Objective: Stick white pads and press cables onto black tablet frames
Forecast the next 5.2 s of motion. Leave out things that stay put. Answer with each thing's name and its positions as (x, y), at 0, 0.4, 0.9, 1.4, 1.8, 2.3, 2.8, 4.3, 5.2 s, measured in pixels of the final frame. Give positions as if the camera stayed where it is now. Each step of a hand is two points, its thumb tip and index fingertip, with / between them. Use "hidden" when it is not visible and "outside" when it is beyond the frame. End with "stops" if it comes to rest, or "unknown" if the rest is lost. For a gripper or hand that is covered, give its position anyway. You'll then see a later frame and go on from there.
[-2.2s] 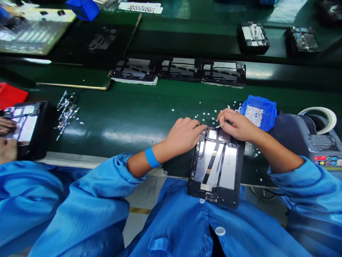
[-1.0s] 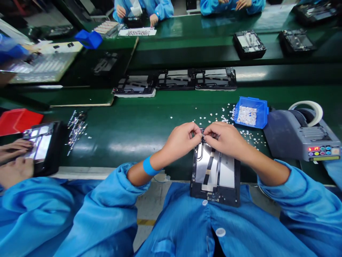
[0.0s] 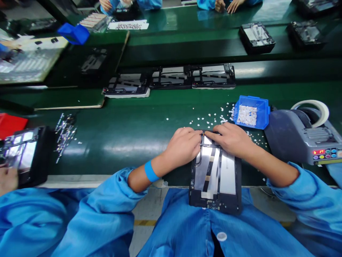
black tablet frame: (213, 76) (213, 76) (213, 76) (213, 76) (213, 76) (213, 76) (213, 76) (213, 73) (169, 64)
left hand: (198, 144)/(201, 145) (198, 140)/(199, 143) (200, 135)/(201, 136) (199, 134)/(199, 136) (199, 134)/(199, 136) (200, 134)/(198, 129) (202, 134)/(201, 129) (111, 113)/(106, 107) unknown
right hand: (215, 137)/(206, 133) (214, 137)/(206, 134) (215, 137)/(206, 134) (215, 136)/(206, 134) (215, 136)/(206, 133) (215, 137)/(205, 133) (215, 136)/(209, 135) (227, 65)/(227, 69) (174, 65)/(177, 72)

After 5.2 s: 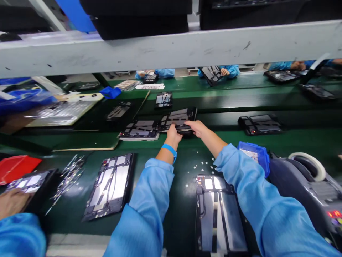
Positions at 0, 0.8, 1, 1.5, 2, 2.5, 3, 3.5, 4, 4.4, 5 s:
black tablet frame: (181, 119) (231, 240) stops
right hand: (185, 119)/(187, 122) outside/(249, 217) outside/(252, 215) (244, 219)/(235, 198) (207, 192)/(206, 192) (211, 192)/(208, 192) (239, 172)/(239, 176) (206, 192)/(207, 195) (235, 177)/(233, 181) (211, 193)/(211, 197) (210, 190)/(209, 196)

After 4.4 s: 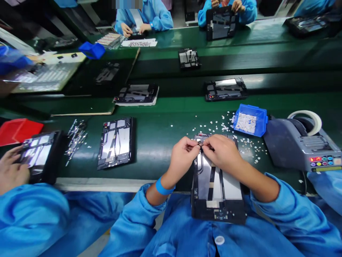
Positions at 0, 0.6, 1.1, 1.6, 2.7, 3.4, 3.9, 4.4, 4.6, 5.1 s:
small piece of tape: hidden hidden hidden hidden hidden (312, 171) (284, 164) (212, 143) hidden hidden
left hand: (198, 147)/(195, 147) (198, 147)/(196, 147) (193, 146)/(194, 145) (189, 147)/(194, 140) (187, 143)/(198, 140) unknown
right hand: (205, 146)/(204, 149) (204, 145)/(203, 149) (241, 131)/(239, 134) (203, 137)/(206, 145) (210, 149)/(198, 144) (324, 173)/(317, 173) (286, 167)/(283, 170) (215, 146)/(209, 144) (211, 143)/(204, 140) (211, 143)/(203, 138)

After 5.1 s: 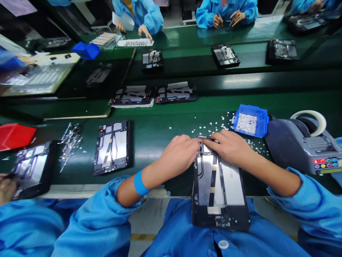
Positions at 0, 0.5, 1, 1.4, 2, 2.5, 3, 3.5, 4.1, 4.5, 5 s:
black tablet frame: (220, 184) (220, 184) (220, 184) (220, 184) (220, 184) (213, 179) (107, 148) (109, 150) stops
left hand: (198, 150)/(196, 153) (200, 140)/(200, 144) (200, 139)/(200, 144) (198, 141)/(199, 139) (200, 145)/(199, 134) (191, 179)/(186, 154) (103, 141)/(99, 135) (198, 141)/(199, 140) (198, 146)/(199, 144) (200, 146)/(200, 144) (199, 148)/(200, 147)
right hand: (212, 146)/(204, 141) (212, 144)/(204, 141) (213, 143)/(204, 141) (212, 145)/(204, 141) (213, 144)/(205, 141) (232, 184)/(229, 154) (231, 155)/(224, 147) (217, 146)/(210, 140) (203, 143)/(201, 144) (203, 145)/(200, 144) (202, 146)/(199, 145)

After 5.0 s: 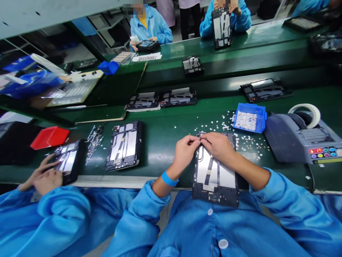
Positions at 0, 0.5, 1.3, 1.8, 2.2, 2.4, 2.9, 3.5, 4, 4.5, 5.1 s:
small piece of tape: hidden hidden hidden hidden hidden hidden hidden hidden hidden (315, 160) (227, 147)
left hand: (199, 141)/(200, 141) (199, 139)/(199, 139) (198, 137)/(198, 137) (199, 139)/(200, 140) (198, 137)/(198, 136) (191, 135)/(194, 133) (195, 139)/(201, 135) (193, 139)/(202, 134) (199, 171)/(192, 155) (200, 148)/(197, 131) (228, 147)/(225, 149)
right hand: (202, 140)/(199, 140) (206, 136)/(204, 137) (214, 136)/(213, 138) (205, 138)/(204, 141) (240, 126)/(239, 130) (208, 133)/(210, 138) (207, 133)/(210, 139) (208, 142)/(200, 138) (225, 159)/(225, 146) (324, 159)/(317, 164) (227, 151)/(223, 154)

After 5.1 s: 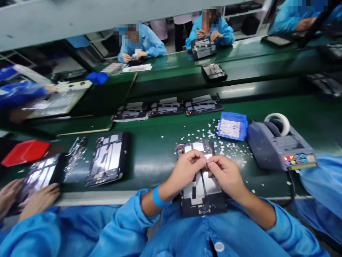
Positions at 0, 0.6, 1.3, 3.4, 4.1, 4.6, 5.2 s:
black tablet frame: (201, 178) (201, 178) (201, 178) (113, 153) (109, 155) stops
black tablet frame: (204, 104) (204, 104) (204, 104) hidden hidden (158, 103) (190, 170)
left hand: (208, 159)/(206, 161) (178, 159)/(181, 159) (182, 146)/(182, 149) (106, 149)/(106, 148) (138, 146)/(138, 142) (154, 124)/(157, 127) (180, 169)/(183, 151)
right hand: (208, 163)/(204, 166) (190, 149)/(185, 147) (192, 148)/(186, 147) unknown

